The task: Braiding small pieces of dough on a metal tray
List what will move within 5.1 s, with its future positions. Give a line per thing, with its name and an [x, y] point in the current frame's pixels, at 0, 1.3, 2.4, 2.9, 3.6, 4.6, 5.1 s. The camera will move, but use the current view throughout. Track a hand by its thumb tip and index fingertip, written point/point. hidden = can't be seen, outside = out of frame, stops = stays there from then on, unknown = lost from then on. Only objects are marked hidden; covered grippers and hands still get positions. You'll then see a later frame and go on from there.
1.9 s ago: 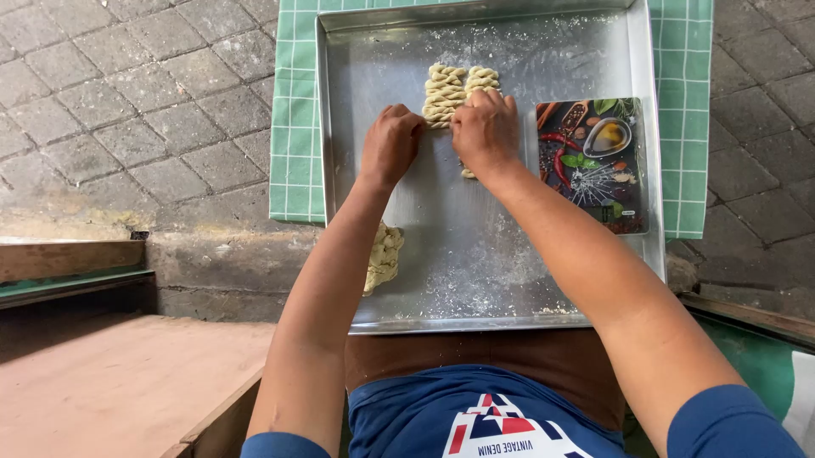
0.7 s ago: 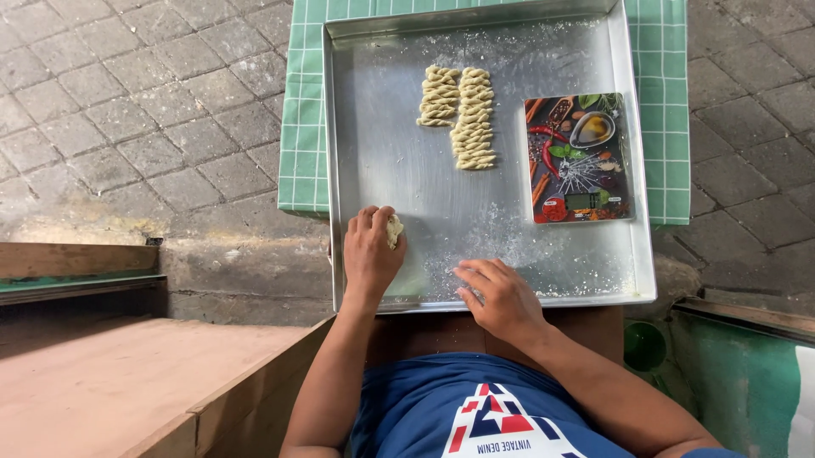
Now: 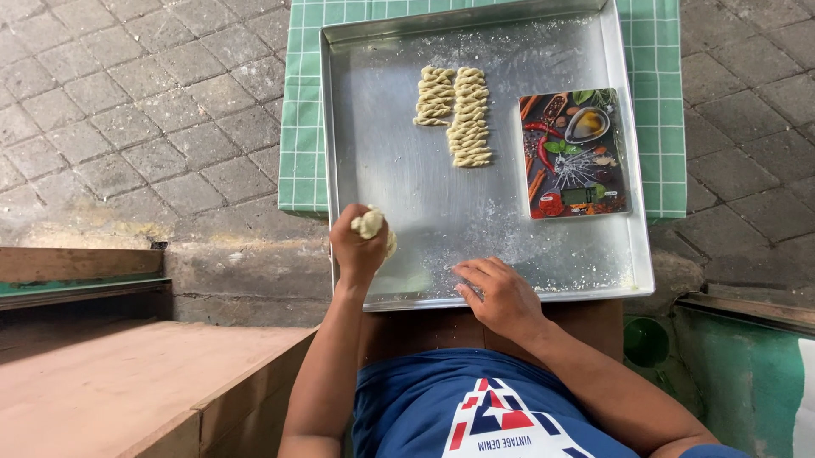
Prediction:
large lump of dough: [373, 232] [421, 267] [416, 278] [416, 269] [370, 237] [406, 231] [406, 231]
left hand: [380, 221]/[376, 219] [402, 247]/[403, 241] [426, 275]/[397, 240] [430, 273]/[413, 254] [391, 245]/[357, 227] [456, 269]/[462, 263] [438, 267]/[444, 265]
right hand: [458, 286]/[454, 273] [449, 261]/[441, 252] [439, 277]/[437, 266] [432, 278]/[433, 257] [453, 274]/[449, 256] [456, 269]/[454, 260] [454, 275]/[457, 267]

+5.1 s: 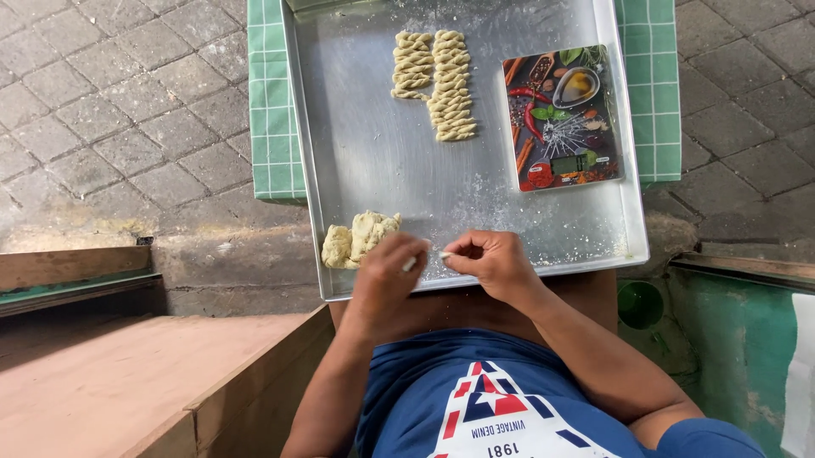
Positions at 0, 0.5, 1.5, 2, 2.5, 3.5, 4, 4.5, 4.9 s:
small piece of dough: [446, 256] [570, 112] [570, 115] [570, 115] [565, 118] [571, 125] stops
left hand: [425, 251]/[431, 249] [383, 233]/[386, 230] [381, 229]/[387, 226] [381, 226]/[369, 201] [417, 236]/[413, 218] [373, 230]/[374, 226] [362, 233]/[362, 224] [354, 226]/[361, 229] [340, 227]/[347, 220]
right hand: [442, 258]/[445, 249] [578, 110]/[572, 108] [644, 115]/[650, 104] [602, 104]/[607, 91] [564, 118]/[569, 115] [527, 171]/[532, 171] [597, 109]/[601, 104] [639, 111]/[644, 103] [620, 110]/[624, 100]

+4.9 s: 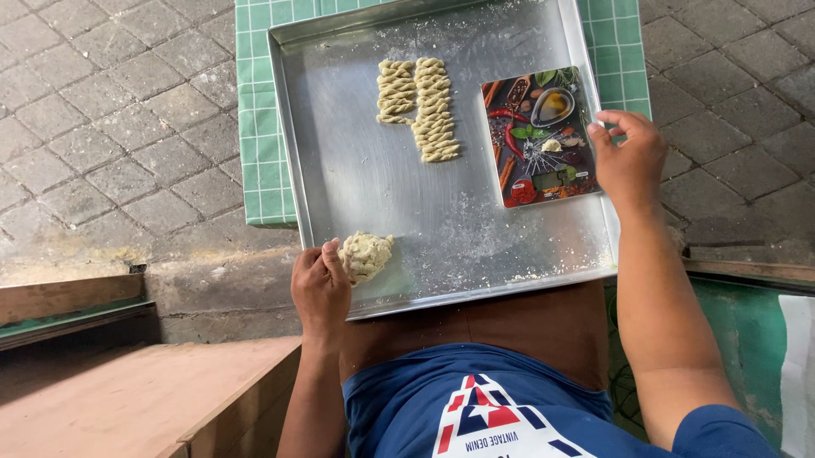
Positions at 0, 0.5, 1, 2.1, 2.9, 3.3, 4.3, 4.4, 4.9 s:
small piece of dough: [551, 145] [544, 150] [460, 256] hidden [457, 259] [454, 257] hidden hidden [458, 260]
left hand: [329, 249]/[336, 242] [393, 279]/[409, 262] [458, 259]/[460, 249] [453, 258]/[459, 248] [456, 256]/[458, 249] [452, 255]/[454, 252] [456, 256]/[452, 252] [456, 257]/[456, 251] [462, 264]/[454, 254]
right hand: [594, 127]/[596, 117] [541, 148]/[549, 145] [457, 250]/[460, 257] [457, 247]/[452, 266] [454, 249]/[447, 261] [446, 259]/[447, 256] [446, 255]/[447, 262] [452, 252]/[452, 263] [453, 251]/[459, 268]

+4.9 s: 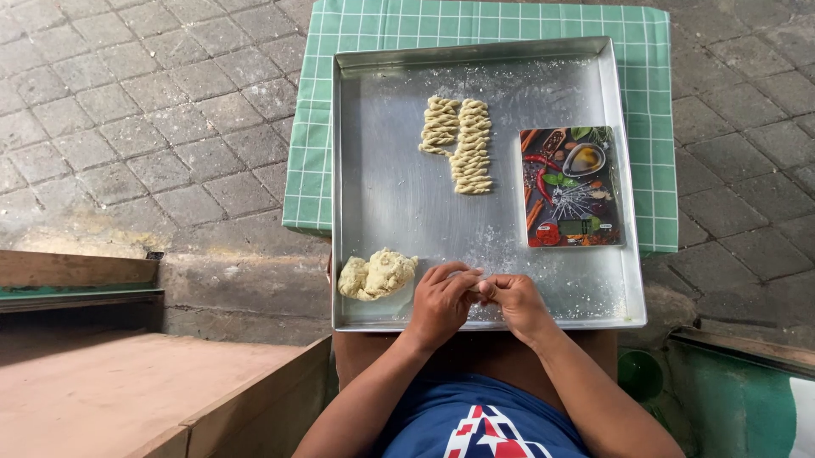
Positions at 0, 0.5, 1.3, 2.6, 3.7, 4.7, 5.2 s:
right hand: [476, 280]/[480, 298] [479, 285]/[478, 292] [468, 282]/[462, 289] [483, 277]/[474, 284] [471, 278]/[468, 290] [472, 277]/[466, 294] [474, 277]/[470, 282]

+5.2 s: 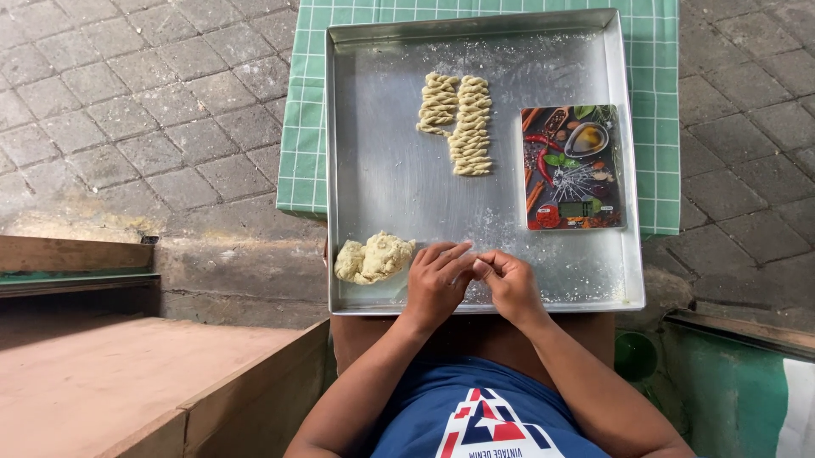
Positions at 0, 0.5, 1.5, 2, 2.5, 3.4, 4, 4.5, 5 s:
left hand: [476, 265]/[476, 258] [478, 263]/[478, 259] [443, 244]/[442, 219] [429, 217]/[406, 197] [359, 161]/[324, 137] [342, 154]/[321, 124] stops
right hand: [473, 259]/[469, 264] [472, 260]/[468, 253] [442, 241]/[441, 199] [427, 216]/[419, 178] [446, 253]/[443, 214] [417, 223]/[419, 183] [427, 240]/[428, 204] [433, 253]/[431, 211] [436, 264]/[432, 208]

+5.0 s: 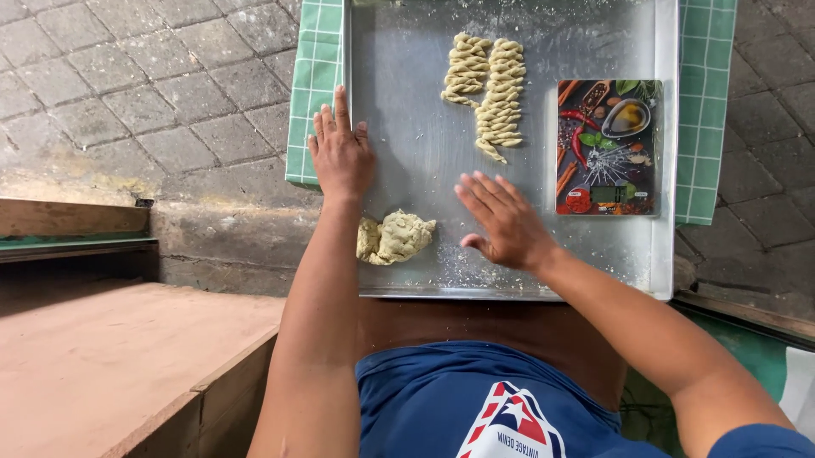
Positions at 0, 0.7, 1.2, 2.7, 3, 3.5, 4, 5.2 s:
right hand: [459, 249]/[456, 189] [495, 234]/[498, 215] [464, 242]/[472, 197] [442, 217]/[435, 176] [466, 238]/[455, 199] [475, 247]/[467, 206] [468, 244]/[462, 198] [468, 253]/[456, 207]

